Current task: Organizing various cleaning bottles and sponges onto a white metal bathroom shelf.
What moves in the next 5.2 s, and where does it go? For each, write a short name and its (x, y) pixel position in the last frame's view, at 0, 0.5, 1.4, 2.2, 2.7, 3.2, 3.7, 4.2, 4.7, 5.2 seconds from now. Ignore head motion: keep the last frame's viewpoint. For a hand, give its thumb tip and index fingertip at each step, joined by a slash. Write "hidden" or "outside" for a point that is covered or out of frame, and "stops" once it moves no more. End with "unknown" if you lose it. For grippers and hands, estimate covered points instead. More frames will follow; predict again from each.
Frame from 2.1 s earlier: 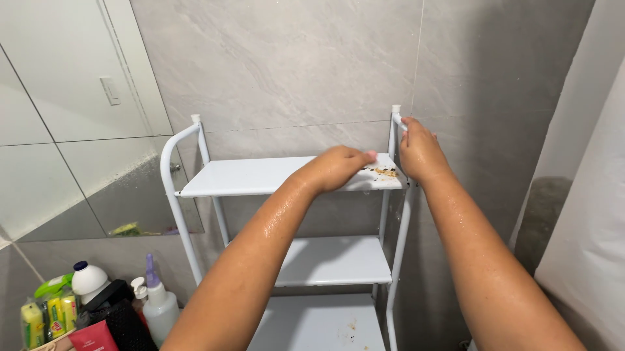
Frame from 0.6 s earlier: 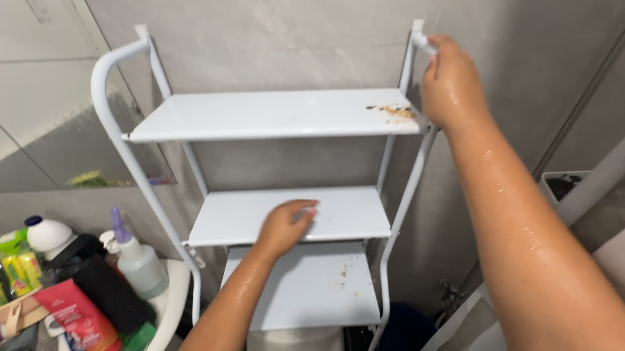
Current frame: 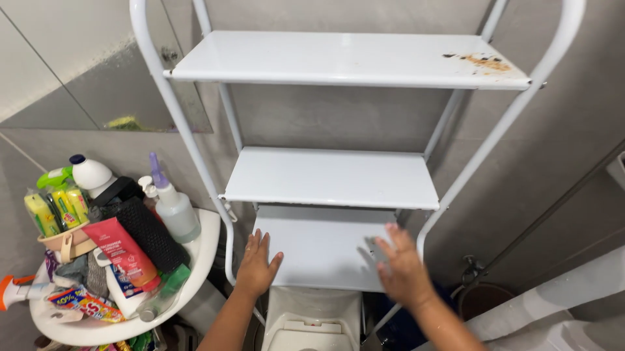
left hand: (280, 253)/(265, 234) (349, 251)/(337, 234) (395, 241)/(391, 235) outside unknown
right hand: (379, 261)/(378, 236) (363, 308)/(387, 272) (368, 309)/(386, 270) (382, 292)/(386, 274) outside outside outside outside outside outside

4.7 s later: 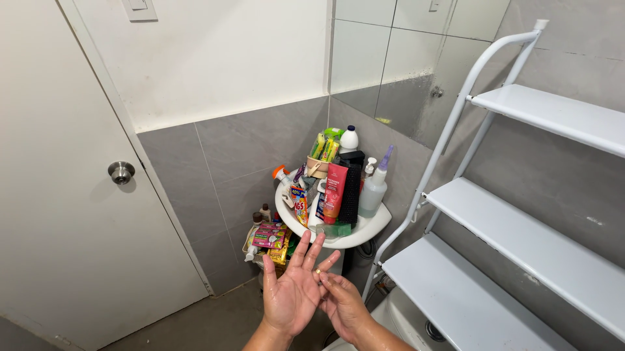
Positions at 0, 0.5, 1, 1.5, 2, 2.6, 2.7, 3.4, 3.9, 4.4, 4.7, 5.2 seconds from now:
pink lotion tube: (334, 192) (334, 192) (334, 192) (334, 192) (324, 189) (319, 178) (327, 177) outside outside outside outside outside
left hand: (263, 254)/(310, 231) (306, 258)/(330, 251) (316, 210)/(320, 201) (308, 217)/(307, 198) (339, 191)/(312, 171) (332, 182)/(309, 161) (338, 183)/(317, 158) outside outside outside outside (552, 179)/(548, 145)
right hand: (326, 273)/(319, 279) (324, 275)/(318, 266) (318, 234)/(315, 235) (325, 240)/(328, 228) (319, 249)/(322, 244) (326, 251)/(332, 236) (319, 243)/(337, 219) outside outside outside outside (544, 203)/(603, 184)

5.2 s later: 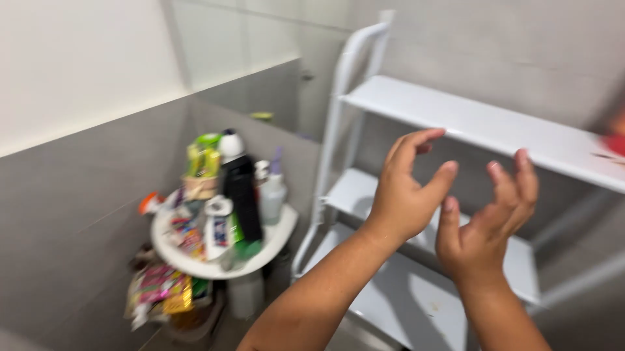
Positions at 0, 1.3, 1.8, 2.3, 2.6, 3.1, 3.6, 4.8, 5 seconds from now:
white Domex bottle with blue cap: (218, 232) (215, 242) (197, 239) (184, 265) (173, 258) (315, 119) (393, 16) (384, 29) (388, 24)
clear bottle with green liquid: (239, 253) (239, 253) (225, 253) (229, 248) (225, 252) (412, 200) (555, 79) (423, 77) (419, 75)
left hand: (447, 169)/(434, 132) (220, 253)/(206, 260) (198, 242)/(192, 254) (167, 270)/(176, 281) (161, 304)/(166, 285) (316, 206)/(303, 167) (377, 71)/(361, 51) (360, 88)/(345, 60) (380, 92)/(365, 59)
right hand: (445, 195)/(493, 166) (244, 275)/(237, 258) (229, 264)/(235, 244) (225, 247)/(241, 230) (222, 245)/(238, 226) (415, 187)/(444, 147) (572, 42)/(624, 8) (429, 52)/(453, 36) (427, 75)/(447, 62)

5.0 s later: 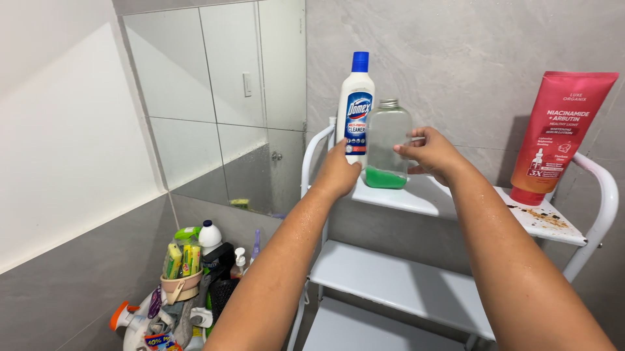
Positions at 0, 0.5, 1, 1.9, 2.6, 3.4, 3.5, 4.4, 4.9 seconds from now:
clear bottle with green liquid: (389, 145) (360, 139) (383, 124) (560, 172) hidden hidden hidden hidden hidden
orange and white spray bottle: (135, 323) (135, 323) (135, 323) (135, 323) (135, 323) (135, 323) (135, 323) (142, 301) (102, 302)
rolled black mat: (223, 300) (223, 300) (223, 300) (223, 300) (223, 300) (238, 296) (240, 298) (229, 303) (231, 305)
left hand: (358, 162)/(343, 137) (353, 168)/(335, 142) (365, 180)/(345, 145) (537, 204)/(508, 175) (279, 296)/(272, 279) (152, 319)/(141, 322) (152, 316)/(139, 321) (133, 305)/(126, 305) (83, 306)/(73, 314)
right hand: (395, 147)/(409, 134) (368, 143)/(374, 128) (396, 131)/(402, 114) outside (310, 284)/(314, 264) (234, 325)/(252, 303) (239, 325)/(262, 303) (221, 336)/(245, 306) (222, 344)/(253, 308)

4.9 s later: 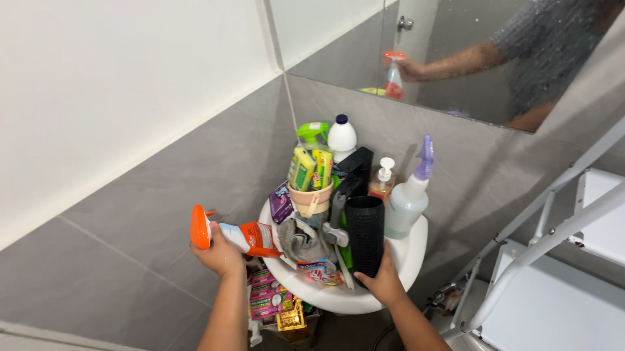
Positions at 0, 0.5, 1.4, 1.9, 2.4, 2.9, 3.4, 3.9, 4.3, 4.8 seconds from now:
orange and white spray bottle: (239, 236) (201, 303) hidden hidden hidden hidden hidden hidden hidden hidden
rolled black mat: (365, 237) (392, 275) stops
left hand: (212, 222)/(204, 228) (177, 255)/(163, 247) unknown
right hand: (354, 273)/(386, 239) (362, 301)/(391, 265) unknown

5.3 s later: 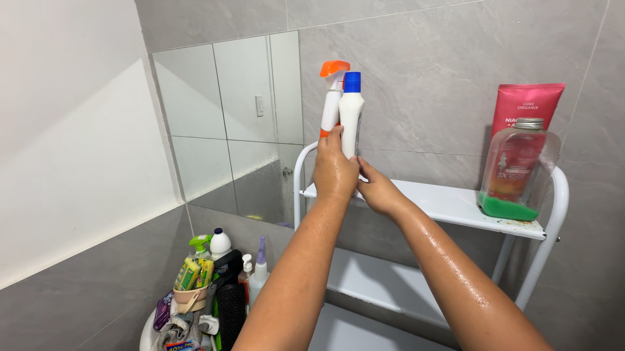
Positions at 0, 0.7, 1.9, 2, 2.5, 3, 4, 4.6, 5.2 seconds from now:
white Domex bottle with blue cap: (351, 132) (356, 133) (368, 173) stops
beige bucket of yellow sponges: (192, 287) (192, 287) (192, 287) (192, 287) (192, 287) (198, 265) (189, 254) (271, 328) outside
left hand: (354, 159)/(339, 128) (346, 178)/(343, 144) outside outside (200, 323)/(200, 312) (209, 293)/(211, 277) (193, 285)/(194, 275) outside outside
right hand: (353, 180)/(356, 154) (361, 186)/(366, 158) outside/(224, 335) outside/(216, 338) outside outside/(217, 346) (214, 318)/(226, 287) outside/(283, 261) outside/(405, 323)

